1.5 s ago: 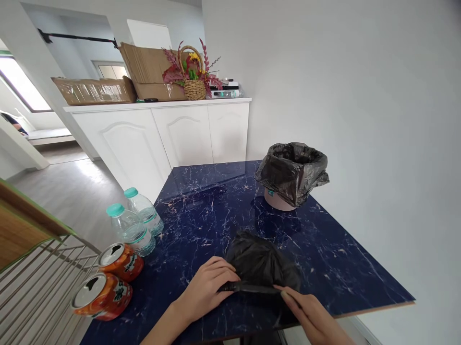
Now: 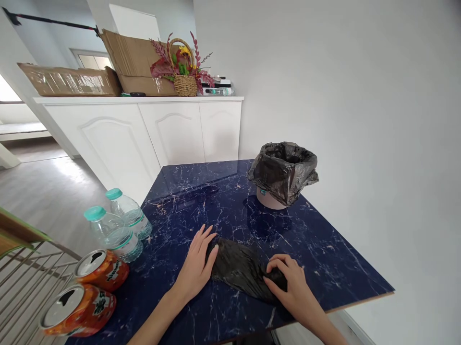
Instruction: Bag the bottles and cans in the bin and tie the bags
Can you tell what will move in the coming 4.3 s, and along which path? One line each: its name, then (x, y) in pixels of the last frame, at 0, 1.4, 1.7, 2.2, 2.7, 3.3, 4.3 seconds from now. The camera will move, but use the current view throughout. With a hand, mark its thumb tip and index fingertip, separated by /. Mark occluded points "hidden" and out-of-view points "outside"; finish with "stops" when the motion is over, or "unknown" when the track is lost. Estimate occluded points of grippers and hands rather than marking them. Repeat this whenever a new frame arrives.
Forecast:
folded black plastic bag: (245, 269) (313, 239) stops
left hand: (216, 250)/(218, 234) (195, 293)/(196, 262) (184, 310)/(187, 276) (168, 303)/(179, 287) (172, 308)/(181, 296) (169, 309)/(179, 296) (167, 311)/(176, 295)
right hand: (269, 276)/(270, 275) (264, 278)/(259, 254) (254, 281)/(251, 256) (255, 281)/(252, 259) (257, 280)/(253, 260) stops

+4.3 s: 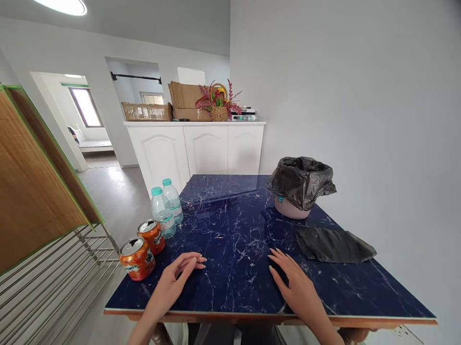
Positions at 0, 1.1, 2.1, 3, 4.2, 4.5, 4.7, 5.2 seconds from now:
pink waste bin: (294, 202) (291, 205) (244, 239) (247, 233) stops
translucent black bin liner: (302, 179) (294, 184) (242, 217) (259, 205) stops
clear bottle with teal cap: (172, 201) (172, 201) (172, 201) (171, 206) (233, 191) hidden hidden hidden
left hand: (198, 259)/(202, 258) (194, 266)/(200, 267) (194, 266)/(199, 267) (170, 188)/(165, 182) (242, 195)/(242, 189) (236, 178)/(234, 181) (200, 172)/(198, 170) (163, 193)/(162, 190)
right hand: (270, 270)/(267, 256) (306, 179)/(312, 165) (254, 212)/(254, 210) (282, 263)/(275, 257) stops

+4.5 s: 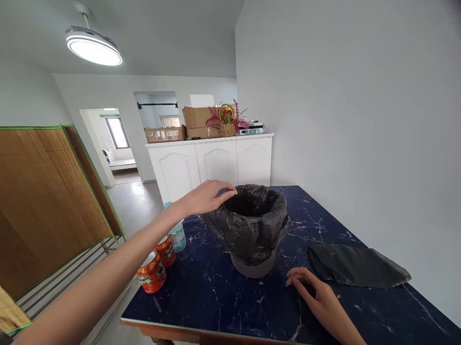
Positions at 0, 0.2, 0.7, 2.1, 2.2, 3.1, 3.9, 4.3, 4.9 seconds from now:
orange soda can: (166, 251) (166, 251) (166, 251) (166, 251) (167, 255) (258, 203) (249, 211) (249, 211) hidden
orange soda can: (151, 272) (151, 272) (151, 272) (151, 272) (151, 272) (151, 272) (151, 276) (185, 203) (256, 210)
left hand: (238, 193)/(238, 195) (207, 187)/(207, 185) (176, 207)/(176, 203) (177, 237)/(172, 226) (173, 248)/(170, 236) (257, 201)/(253, 187) (160, 273)/(164, 253) (182, 202)/(174, 188) (246, 183)/(241, 180)

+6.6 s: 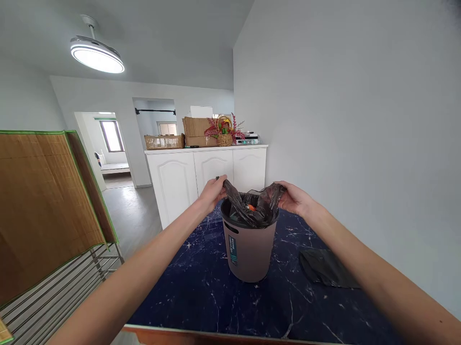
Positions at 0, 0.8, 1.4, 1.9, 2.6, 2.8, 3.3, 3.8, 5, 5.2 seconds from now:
translucent black bin liner: (251, 208) (253, 199) (253, 187) (227, 142) (156, 233) (157, 247) (165, 268) (182, 288) (203, 296) (203, 297)
left hand: (232, 175)/(228, 183) (226, 168)/(226, 169) (217, 148)/(219, 151) (151, 103)/(152, 106) (78, 205)/(75, 210) (76, 221)/(79, 223) (92, 231)/(113, 226) (137, 225)/(129, 256) (189, 313)/(195, 263) (188, 317)/(194, 266)
right hand: (272, 185)/(275, 184) (280, 174)/(276, 176) (285, 154)/(288, 159) (290, 102)/(293, 107) (227, 178)/(229, 196) (232, 199)/(235, 216) (255, 232)/(250, 250) (260, 233)/(255, 268) (214, 278)/(222, 293) (213, 282)/(220, 295)

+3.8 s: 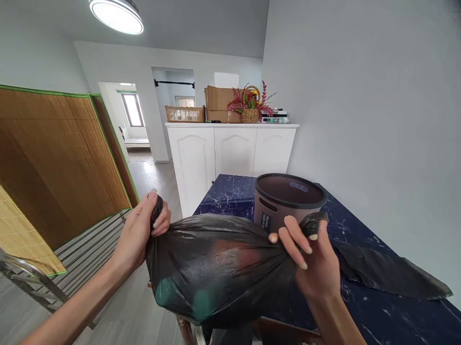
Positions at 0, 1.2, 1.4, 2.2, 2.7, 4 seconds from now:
translucent black bin liner: (220, 266) (229, 271) (228, 272) (214, 269) (211, 276) (220, 279)
left hand: (162, 189)/(155, 221) (214, 285)/(218, 237) (212, 287)/(218, 239) (188, 224)/(198, 216) (199, 236)/(206, 257) (215, 241)/(220, 251)
right hand: (317, 216)/(306, 256) (242, 255)/(251, 272) (239, 258)/(247, 273) (240, 245)/(235, 228) (228, 245)/(231, 265) (227, 233)/(220, 232)

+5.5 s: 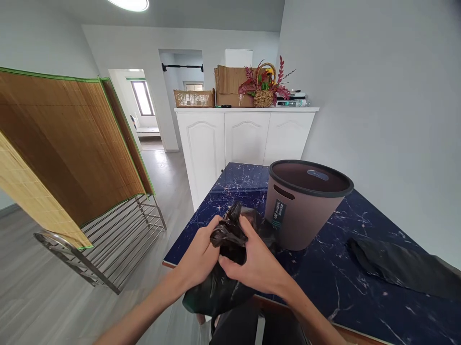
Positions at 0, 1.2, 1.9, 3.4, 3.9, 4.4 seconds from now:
translucent black bin liner: (229, 259) (235, 266) (243, 276) (233, 264) (291, 292) (419, 227)
left hand: (226, 229)/(223, 241) (231, 235)/(220, 247) (246, 224)/(245, 229) (213, 226)/(209, 234) (204, 218)/(209, 230) (230, 221)/(233, 239)
right hand: (221, 255)/(223, 227) (256, 244)/(230, 234) (252, 236)/(245, 213) (239, 245)/(239, 248) (324, 297)/(332, 312) (451, 197)/(451, 206)

